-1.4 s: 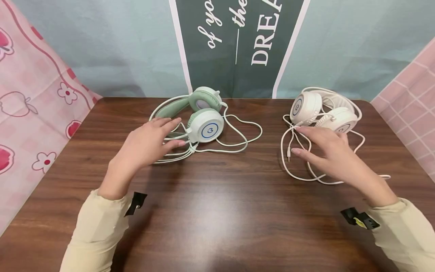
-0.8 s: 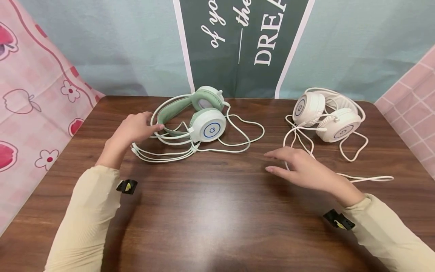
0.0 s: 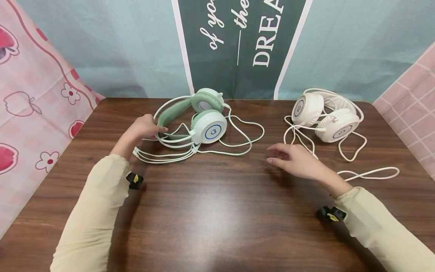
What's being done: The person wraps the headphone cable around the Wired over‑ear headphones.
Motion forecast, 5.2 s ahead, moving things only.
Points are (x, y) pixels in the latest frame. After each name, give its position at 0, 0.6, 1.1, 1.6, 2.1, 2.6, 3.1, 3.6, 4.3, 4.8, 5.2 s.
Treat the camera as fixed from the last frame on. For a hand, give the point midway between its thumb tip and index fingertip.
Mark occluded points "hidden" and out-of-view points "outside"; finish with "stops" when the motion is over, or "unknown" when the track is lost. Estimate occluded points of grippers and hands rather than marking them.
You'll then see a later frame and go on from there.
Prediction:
mint green wired over-ear headphones: (195, 121) (221, 132) (241, 142) stops
left hand: (163, 129) (187, 142) (204, 151) (198, 138) (203, 152) (204, 156) (205, 157) (206, 157) (207, 159) (206, 163) (205, 164)
right hand: (273, 156) (287, 140) (285, 141) (284, 142) (284, 143) (283, 144) (285, 145) stops

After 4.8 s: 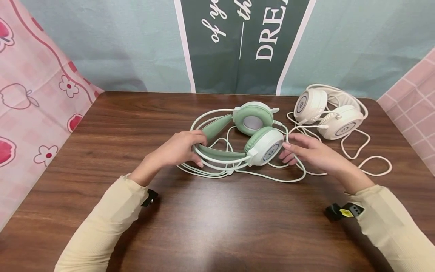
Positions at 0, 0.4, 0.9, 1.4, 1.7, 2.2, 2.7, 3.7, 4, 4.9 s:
left hand: (207, 160) (206, 161) (205, 163) (207, 159) (205, 156) (204, 156) (205, 161) (205, 160) (205, 160) (202, 168)

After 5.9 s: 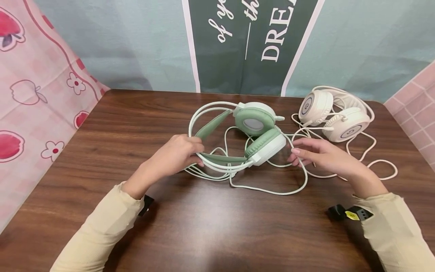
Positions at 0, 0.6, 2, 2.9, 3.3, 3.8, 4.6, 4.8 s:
mint green wired over-ear headphones: (241, 138) (241, 110) (220, 114) (209, 111) (205, 110) (200, 108) (220, 134) (229, 142)
left hand: (204, 165) (202, 147) (188, 150) (175, 148) (170, 148) (166, 147) (181, 169) (188, 174)
right hand: (298, 150) (311, 140) (313, 142) (333, 138) (333, 139) (339, 139) (333, 118) (325, 115)

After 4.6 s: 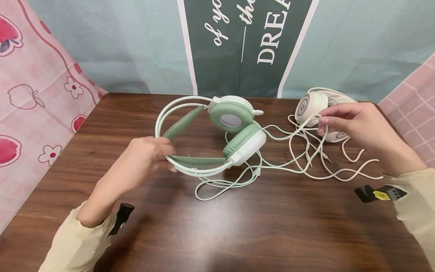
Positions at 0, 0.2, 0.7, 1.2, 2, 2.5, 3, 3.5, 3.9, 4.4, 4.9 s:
mint green wired over-ear headphones: (216, 136) (225, 144) (239, 151) (250, 159) (260, 160) (257, 151) (250, 141) (241, 134) (239, 131) (216, 112) (213, 109)
left hand: (177, 171) (185, 176) (193, 184) (198, 188) (206, 187) (205, 182) (198, 174) (192, 170) (191, 168) (179, 153) (179, 149)
right hand: (327, 119) (319, 117) (300, 111) (280, 110) (271, 118) (287, 119) (294, 124) (299, 131) (303, 135) (310, 134) (309, 135)

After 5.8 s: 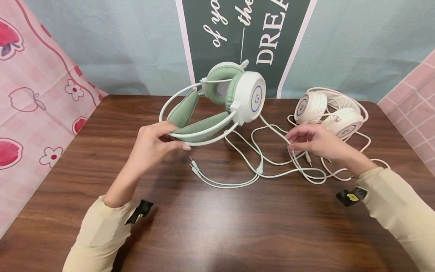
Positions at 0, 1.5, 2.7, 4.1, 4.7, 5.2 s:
mint green wired over-ear headphones: (217, 104) (221, 107) (228, 133) (235, 158) (223, 153) (215, 149)
left hand: (188, 144) (199, 148) (196, 173) (195, 191) (187, 184) (187, 177)
right hand: (294, 145) (281, 136) (292, 121) (310, 103) (324, 96) (324, 80)

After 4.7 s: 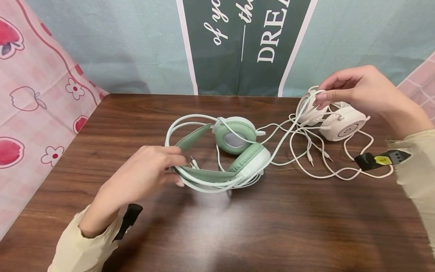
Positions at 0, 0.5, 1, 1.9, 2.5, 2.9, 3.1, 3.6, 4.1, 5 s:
mint green wired over-ear headphones: (224, 152) (216, 147) (205, 139) (237, 152) (255, 162) (261, 164) (263, 163) (259, 149) (252, 137) (224, 112)
left hand: (187, 183) (188, 176) (185, 172) (195, 183) (206, 191) (209, 192) (209, 191) (208, 180) (201, 170) (188, 148)
right hand: (326, 94) (326, 78) (320, 72) (304, 74) (281, 93) (273, 99) (271, 106) (280, 109) (292, 114) (289, 119)

